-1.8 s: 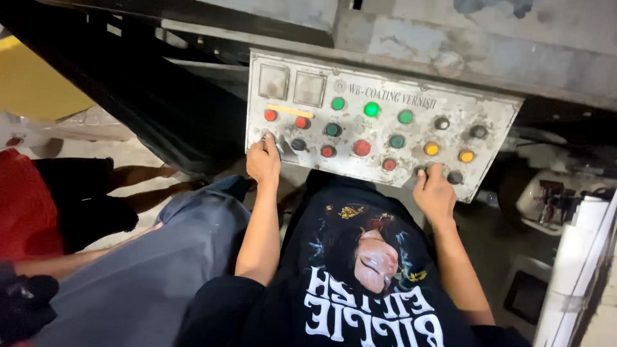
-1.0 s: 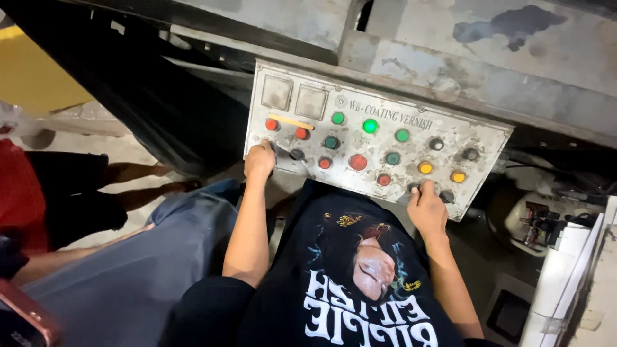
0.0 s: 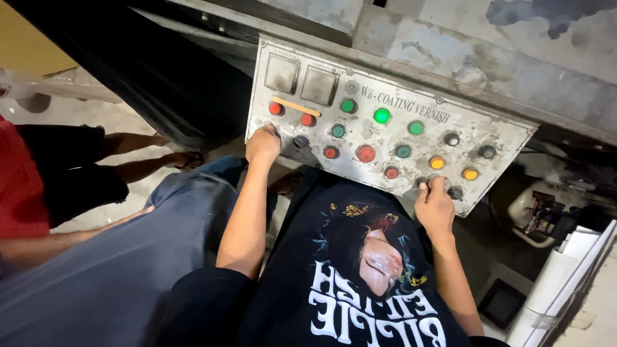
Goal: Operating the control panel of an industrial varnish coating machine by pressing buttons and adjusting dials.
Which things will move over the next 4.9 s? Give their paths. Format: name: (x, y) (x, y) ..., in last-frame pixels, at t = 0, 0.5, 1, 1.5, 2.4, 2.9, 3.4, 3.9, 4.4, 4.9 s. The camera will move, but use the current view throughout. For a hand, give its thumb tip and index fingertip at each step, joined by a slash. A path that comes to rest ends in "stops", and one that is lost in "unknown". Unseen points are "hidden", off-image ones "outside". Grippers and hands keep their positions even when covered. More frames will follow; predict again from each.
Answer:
black rotary selector switch: (301, 142) (301, 142) (301, 142) (301, 142) (285, 143) (289, 137) (292, 138) (294, 139) (297, 139) (303, 138)
left hand: (267, 126)/(270, 138) (273, 126)/(270, 137) (277, 123)/(274, 133) (280, 119)/(278, 127) (308, 136)/(307, 147) (307, 127)/(308, 141) (320, 136)/(310, 138) (314, 134)/(312, 138) (312, 136)/(314, 138) (314, 132)/(315, 134)
right hand: (423, 185)/(430, 187) (427, 182)/(432, 186) (426, 181)/(434, 184) (429, 184)/(437, 186) (432, 174)/(441, 174) (434, 174)/(442, 174) (438, 176)/(445, 177) stops

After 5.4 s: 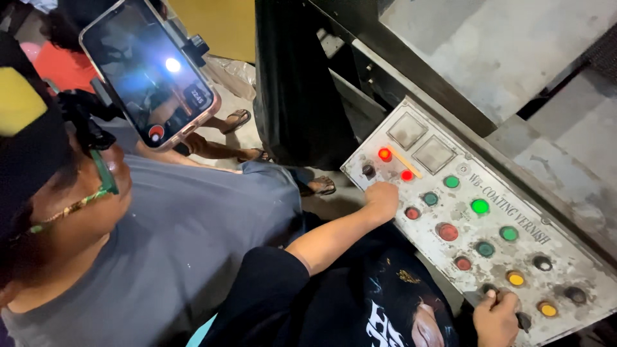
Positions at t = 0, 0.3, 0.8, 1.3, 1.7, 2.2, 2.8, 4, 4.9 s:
black rotary selector switch: (389, 191) (389, 190) (386, 190) (389, 191) (387, 193) (387, 196) (386, 199) (374, 200) (364, 198)
left hand: (386, 197)/(386, 199) (386, 195)/(385, 196) (382, 195)/(382, 195) (389, 199)/(385, 198) (385, 198)/(383, 198) (385, 201)/(384, 201) (383, 201)/(382, 202) (376, 200)/(374, 206) (370, 197)/(360, 205)
right hand: (492, 294)/(501, 298) (489, 292)/(497, 298) (484, 292)/(490, 297) (487, 296)/(494, 301) (483, 297)/(491, 300) (489, 296)/(495, 303) (485, 301)/(491, 302) (473, 298)/(475, 307) (460, 286)/(463, 294)

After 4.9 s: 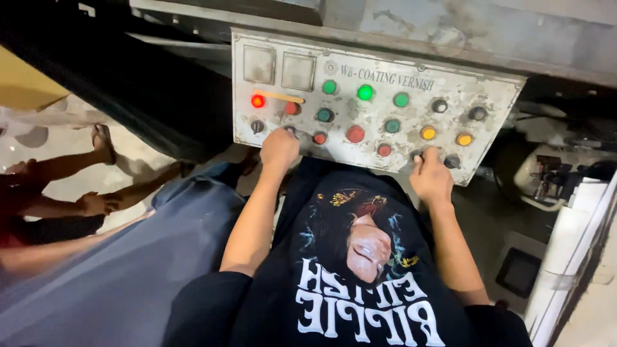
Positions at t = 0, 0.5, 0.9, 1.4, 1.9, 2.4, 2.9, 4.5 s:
black rotary selector switch: (256, 126) (257, 124) (257, 126) (262, 122) (259, 122) (234, 132) stops
left hand: (289, 131)/(287, 142) (258, 119)/(251, 133) (251, 122)/(257, 136) (254, 118)/(258, 134) (258, 119)/(257, 136) (391, 126)/(389, 91) (393, 133)/(387, 93) (400, 124)/(394, 87)

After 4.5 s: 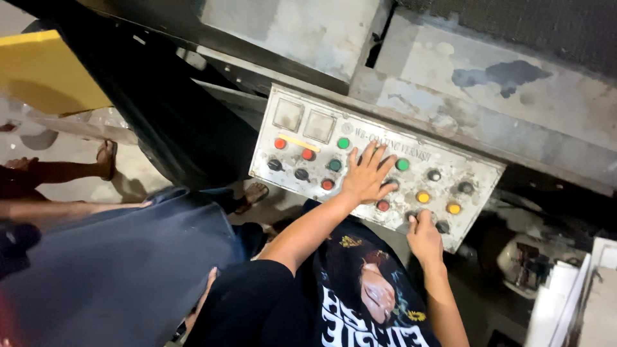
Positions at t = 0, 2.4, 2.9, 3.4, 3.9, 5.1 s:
left hand: (397, 186)/(394, 157) (387, 182)/(398, 172) (375, 188)/(381, 179) (371, 190)/(374, 181) stops
right hand: (412, 217)/(417, 221) (429, 213)/(443, 206) (417, 212)/(436, 206) (406, 217)/(426, 212) (409, 218)/(429, 211) (410, 220)/(428, 207)

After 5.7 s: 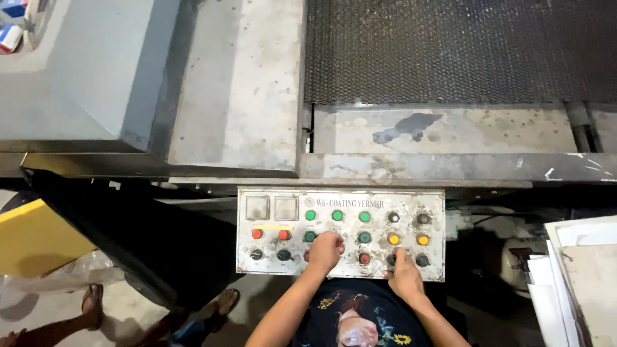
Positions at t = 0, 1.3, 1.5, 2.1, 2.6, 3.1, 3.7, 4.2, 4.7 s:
left hand: (340, 250)/(341, 243) (340, 247)/(341, 239) (341, 246)/(342, 238) (340, 245)/(340, 238) (342, 242)/(342, 236) (342, 240)/(341, 236) (343, 243)/(338, 236) (343, 241)/(338, 233) (337, 235)/(337, 230)
right hand: (388, 272)/(396, 252) (385, 269)/(396, 250) (385, 268)/(396, 251) (384, 267)/(395, 247) (386, 263)/(398, 244) (385, 262)/(397, 241) (382, 262)/(392, 243) (382, 259)/(392, 240) (381, 257)/(391, 237)

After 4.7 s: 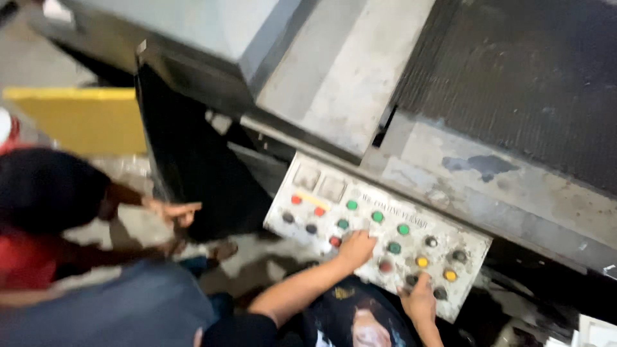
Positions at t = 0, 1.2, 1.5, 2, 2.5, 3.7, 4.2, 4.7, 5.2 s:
left hand: (367, 248)/(369, 243) (364, 235)/(362, 233) (362, 228)/(361, 235) (355, 252)/(357, 236) (372, 255)/(368, 238) (364, 253)/(366, 242) (364, 247)/(366, 245) (366, 256)/(363, 242) (358, 257)/(358, 245)
right hand: (399, 289)/(418, 276) (397, 280)/(414, 266) (397, 280)/(416, 266) (400, 282)/(418, 270) (403, 283)/(422, 271) (397, 294)/(416, 283) (397, 295)/(415, 284) (396, 295)/(413, 279) (390, 297)/(407, 284)

